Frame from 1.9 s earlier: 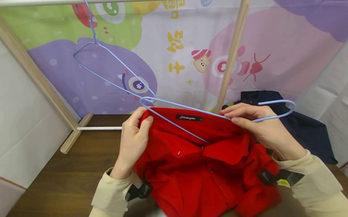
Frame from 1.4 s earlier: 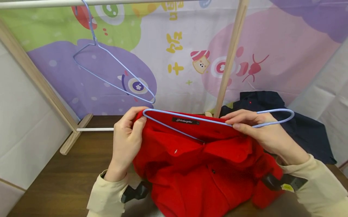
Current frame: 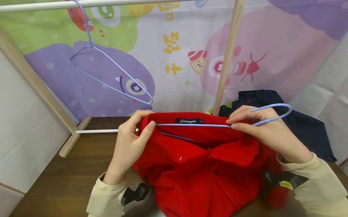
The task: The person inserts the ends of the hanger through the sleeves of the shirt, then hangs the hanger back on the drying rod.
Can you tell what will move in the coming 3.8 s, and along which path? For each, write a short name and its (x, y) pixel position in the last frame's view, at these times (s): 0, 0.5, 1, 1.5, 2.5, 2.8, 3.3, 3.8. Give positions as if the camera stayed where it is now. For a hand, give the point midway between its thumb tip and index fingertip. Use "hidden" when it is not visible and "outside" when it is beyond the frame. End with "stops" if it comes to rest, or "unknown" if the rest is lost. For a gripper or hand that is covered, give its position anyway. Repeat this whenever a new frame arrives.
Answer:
light blue wire hanger: (220, 127) (223, 123) (216, 128) (208, 128) (208, 118) (197, 110) (191, 107) (188, 106)
left hand: (154, 119) (152, 129) (162, 130) (172, 130) (170, 127) (161, 122) (157, 119) (155, 118)
right hand: (226, 122) (226, 117) (215, 119) (206, 119) (213, 118) (222, 119) (224, 124) (225, 124)

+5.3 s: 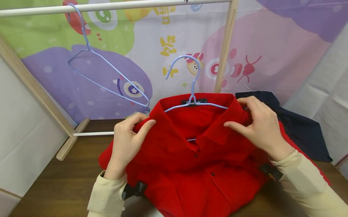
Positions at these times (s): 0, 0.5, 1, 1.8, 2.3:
red shirt: (202, 168) (201, 166) (201, 166) (215, 168) (234, 159)
light blue wire hanger: (192, 100) (187, 99) (187, 102) (206, 97) (220, 82)
left hand: (153, 123) (148, 122) (148, 122) (160, 119) (173, 106)
right hand: (225, 112) (242, 116) (245, 123) (270, 118) (304, 107)

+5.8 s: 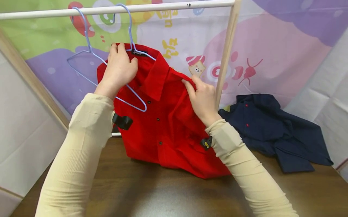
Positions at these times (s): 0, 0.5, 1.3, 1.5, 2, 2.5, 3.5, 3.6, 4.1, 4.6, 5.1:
navy shirt with red buttons: (274, 131) (274, 131) (274, 131) (274, 131) (274, 131) (274, 131) (274, 131) (274, 131) (274, 131) (277, 129) (281, 128)
left hand: (129, 52) (130, 51) (152, 72) (160, 83) (182, 106) (198, 113) (227, 129) (228, 129) (229, 130) (229, 129) (233, 130)
right hand: (184, 85) (177, 92) (190, 103) (194, 108) (211, 113) (231, 111) (244, 115) (245, 115) (242, 122) (246, 126) (246, 125)

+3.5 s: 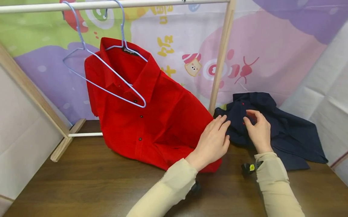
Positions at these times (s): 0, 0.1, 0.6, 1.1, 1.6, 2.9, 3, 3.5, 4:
navy shirt with red buttons: (275, 129) (275, 129) (275, 129) (274, 128) (277, 127) (280, 131) (283, 133) (273, 148) (261, 157)
left hand: (224, 127) (224, 128) (225, 129) (226, 128) (230, 128) (231, 127) (230, 127) (222, 129) (210, 139)
right hand: (241, 114) (241, 114) (239, 121) (242, 125) (242, 124) (226, 122) (226, 122) (246, 115) (259, 118)

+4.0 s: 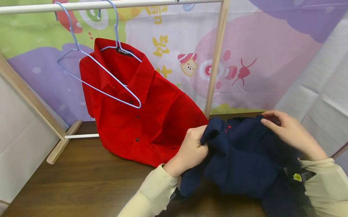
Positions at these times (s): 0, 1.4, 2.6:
navy shirt with red buttons: (250, 158) (253, 172) (260, 170)
left hand: (206, 139) (209, 189) (204, 200)
right hand: (256, 117) (256, 130) unknown

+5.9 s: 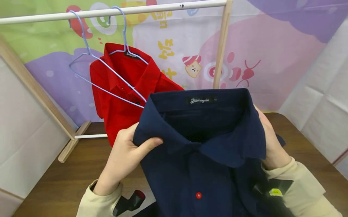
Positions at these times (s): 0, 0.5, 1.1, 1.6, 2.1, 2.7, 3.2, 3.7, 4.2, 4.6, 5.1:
navy shirt with red buttons: (209, 166) (206, 171) (199, 176) (196, 176) (199, 173) (194, 169) (186, 170) (187, 172) (190, 172) stops
left hand: (161, 135) (143, 143) (137, 147) (140, 148) (135, 154) (111, 143) (111, 134) (123, 138) (156, 134) (166, 135) (162, 133)

